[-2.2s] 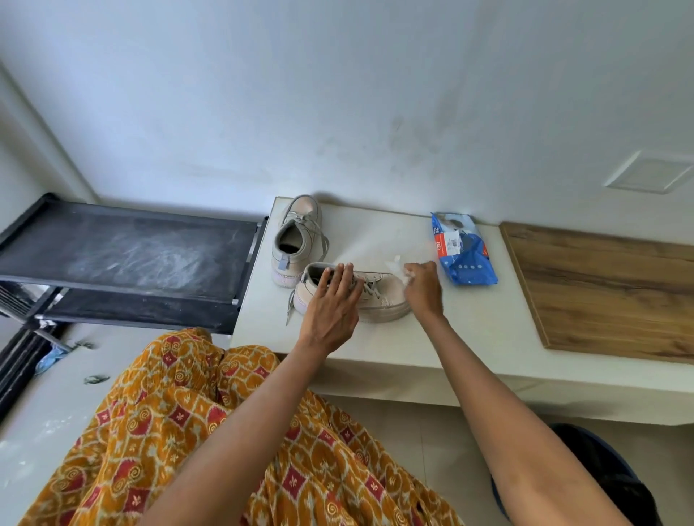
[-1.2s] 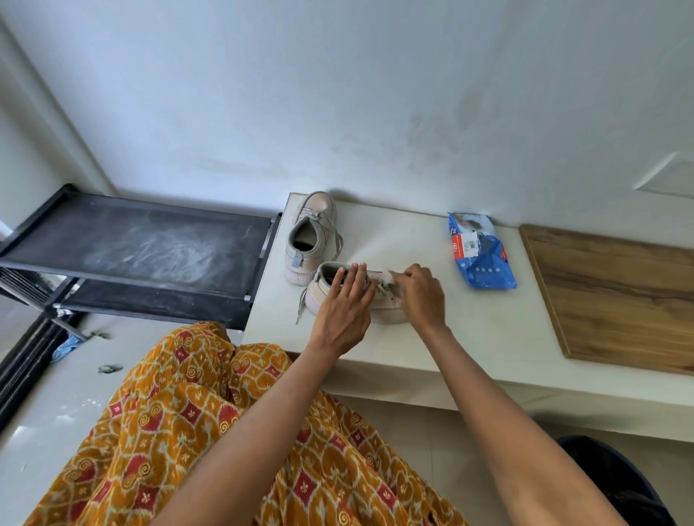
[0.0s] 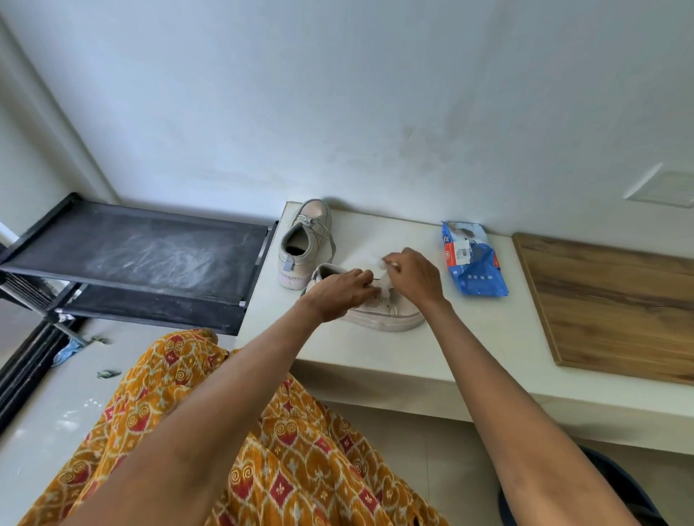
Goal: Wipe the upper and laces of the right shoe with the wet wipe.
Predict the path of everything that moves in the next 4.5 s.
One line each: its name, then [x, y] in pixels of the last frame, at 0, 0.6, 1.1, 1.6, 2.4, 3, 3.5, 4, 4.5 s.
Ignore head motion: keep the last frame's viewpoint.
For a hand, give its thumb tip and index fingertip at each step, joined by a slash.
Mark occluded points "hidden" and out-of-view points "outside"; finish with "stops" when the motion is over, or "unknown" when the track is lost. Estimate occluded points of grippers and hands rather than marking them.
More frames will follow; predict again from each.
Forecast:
beige lace-up sneaker: [367, 300] [386, 298] [386, 298] [374, 305] [365, 308] stops
white wet wipe: [381, 271] [390, 269] [399, 262] [393, 306] [394, 280] [391, 275] [386, 275] [389, 245] [367, 308]
left hand: [344, 298]/[373, 291] [373, 282]/[382, 268] [380, 261]/[370, 255] [369, 263]/[377, 265] [365, 279]/[367, 277] [361, 285]/[370, 269] [366, 293]/[373, 263] stops
right hand: [394, 261]/[386, 259] [401, 266]/[395, 268] [408, 265]/[404, 273] [405, 292]/[406, 306] [402, 277]/[399, 276] [389, 274]/[394, 277] [394, 287]/[390, 298] [395, 248]/[387, 250] [383, 304]/[382, 311]

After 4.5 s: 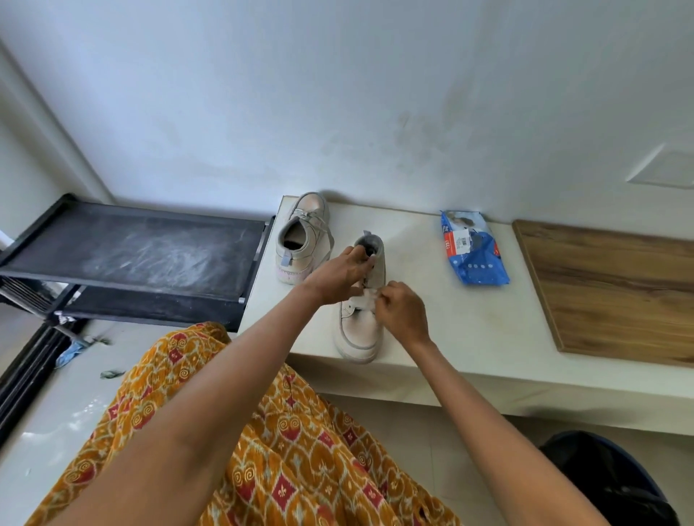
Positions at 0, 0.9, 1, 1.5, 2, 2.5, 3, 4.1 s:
beige lace-up sneaker: [362, 300] [366, 278] [365, 278] [367, 274] [363, 264] [362, 261] [363, 264] [360, 270]
white wet wipe: [367, 300] [371, 278] [367, 299] [359, 307] [367, 305] [358, 305] [372, 285] [368, 247]
left hand: [362, 289]/[374, 251] [359, 269]/[372, 231] [360, 269]/[372, 232] [349, 277]/[368, 236] [338, 259]/[361, 223] [337, 261]/[360, 225] [342, 263]/[360, 226] [344, 259]/[361, 230]
right hand: [383, 296]/[381, 303] [382, 275]/[376, 271] [375, 303]/[373, 297] [355, 330]/[357, 289] [371, 320]/[374, 302] [367, 319]/[370, 308] [363, 325]/[372, 284] [368, 259]/[374, 243]

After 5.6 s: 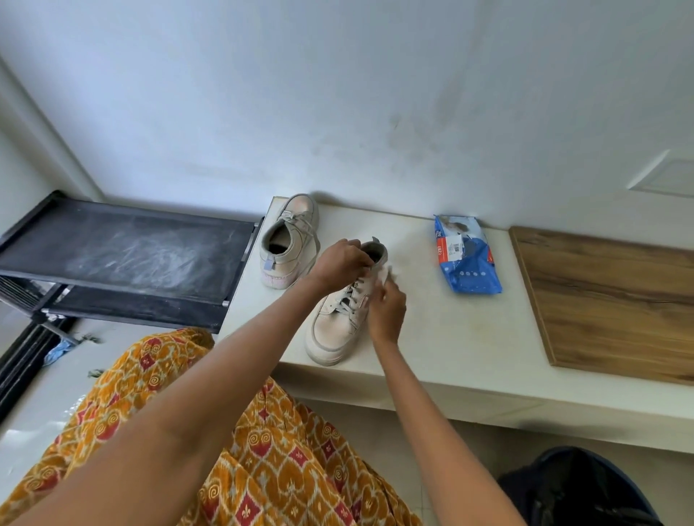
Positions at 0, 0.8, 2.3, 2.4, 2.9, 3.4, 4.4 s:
beige lace-up sneaker: [346, 306] [346, 304] [330, 289] [329, 288] [330, 288] [338, 293] [340, 305]
white wet wipe: [384, 278] [377, 304] [373, 255] [364, 260] [359, 258] [358, 314] [371, 287]
left hand: [364, 269]/[371, 266] [366, 262]/[364, 264] [340, 238]/[331, 251] [337, 238]/[329, 250] [334, 240]/[327, 252] [350, 242]/[340, 256] [349, 276]/[355, 271]
right hand: [377, 283]/[380, 273] [376, 309]/[375, 302] [359, 264]/[355, 250] [357, 272]/[354, 260] [358, 262]/[355, 277] [360, 304]/[356, 300] [378, 278]/[381, 271]

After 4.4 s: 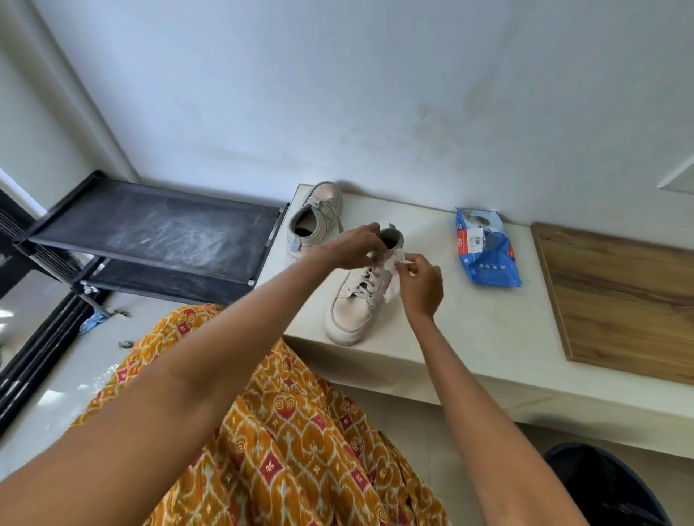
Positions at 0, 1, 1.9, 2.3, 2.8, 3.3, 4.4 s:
beige lace-up sneaker: [362, 289] [376, 279] [383, 279] [397, 270] [391, 258] stops
white wet wipe: [393, 273] [385, 276] [385, 255] [424, 245] [426, 253] stops
left hand: [372, 261]/[377, 257] [381, 245]/[381, 237] [378, 245]/[378, 242] [384, 243]/[384, 237] [370, 244]/[373, 239] [362, 243]/[369, 242] [364, 285]/[368, 253]
right hand: [400, 264]/[403, 258] [404, 274]/[400, 279] [391, 250]/[394, 253] [430, 244]/[426, 240] [430, 255]/[426, 249] [435, 253]/[437, 247] [429, 254]/[429, 248]

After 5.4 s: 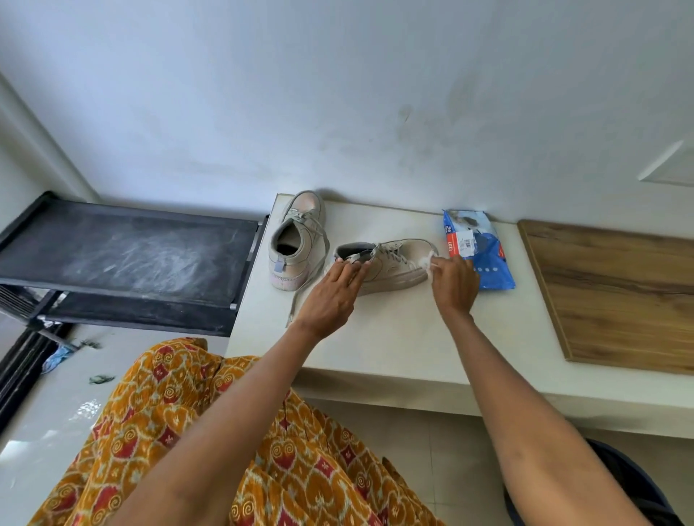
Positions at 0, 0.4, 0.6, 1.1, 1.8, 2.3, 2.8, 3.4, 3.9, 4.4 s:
white wet wipe: [430, 264] [422, 254] [425, 237] [416, 238] [441, 250] [390, 286] [434, 265] [386, 289] [403, 272] [383, 306]
left hand: [343, 299]/[360, 264] [352, 278]/[364, 261] [348, 281]/[363, 264] [348, 281]/[364, 262] [345, 293]/[363, 268] [349, 281]/[368, 265] [339, 273]/[341, 273] [353, 296]/[356, 294] [339, 288]/[360, 277] [363, 288]/[373, 283]
right hand: [436, 267]/[436, 262] [429, 258]/[430, 258] [431, 234]/[428, 235] [420, 238]/[413, 229] [431, 259]/[435, 248] [384, 296]/[393, 273] [432, 272]/[433, 262] [381, 297]/[380, 295] [409, 266]/[405, 268] [382, 309]/[382, 301]

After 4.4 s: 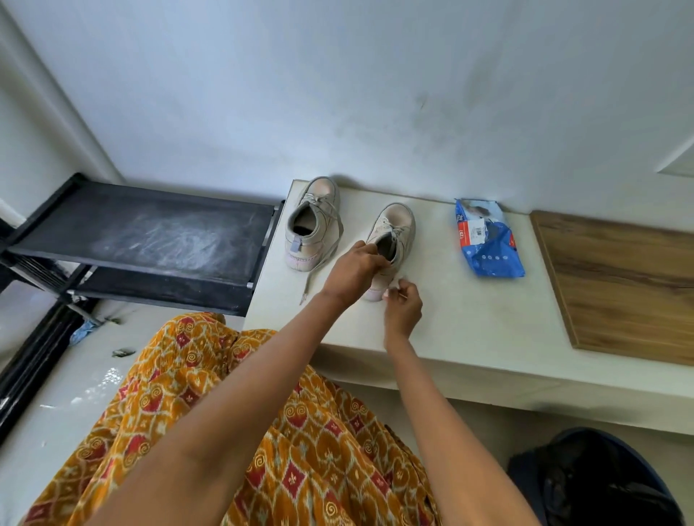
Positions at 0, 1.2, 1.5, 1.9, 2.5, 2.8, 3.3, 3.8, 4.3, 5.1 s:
beige lace-up sneaker: [388, 247] [400, 256] [400, 254] [400, 254] [398, 242] [398, 241] [399, 242] [394, 235] [397, 231] [395, 238]
white wet wipe: [394, 289] [405, 303] [399, 289] [375, 274] [394, 229] [404, 249] [387, 224] [392, 262] [369, 238] [381, 280]
left hand: [375, 268]/[385, 264] [398, 277]/[400, 277] [384, 284]/[377, 273] [376, 279]/[364, 294] [391, 239]/[392, 242] [397, 263]/[397, 265] [382, 231]/[380, 242] [392, 268]/[396, 269] [378, 255]/[383, 248] [387, 278]/[366, 271]
right hand: [392, 290]/[393, 283] [405, 313]/[408, 301] [398, 302]/[400, 290] [406, 285]/[419, 275] [406, 260]/[411, 253] [405, 259]/[408, 257] [406, 261]/[409, 256] [410, 254]/[410, 247] stops

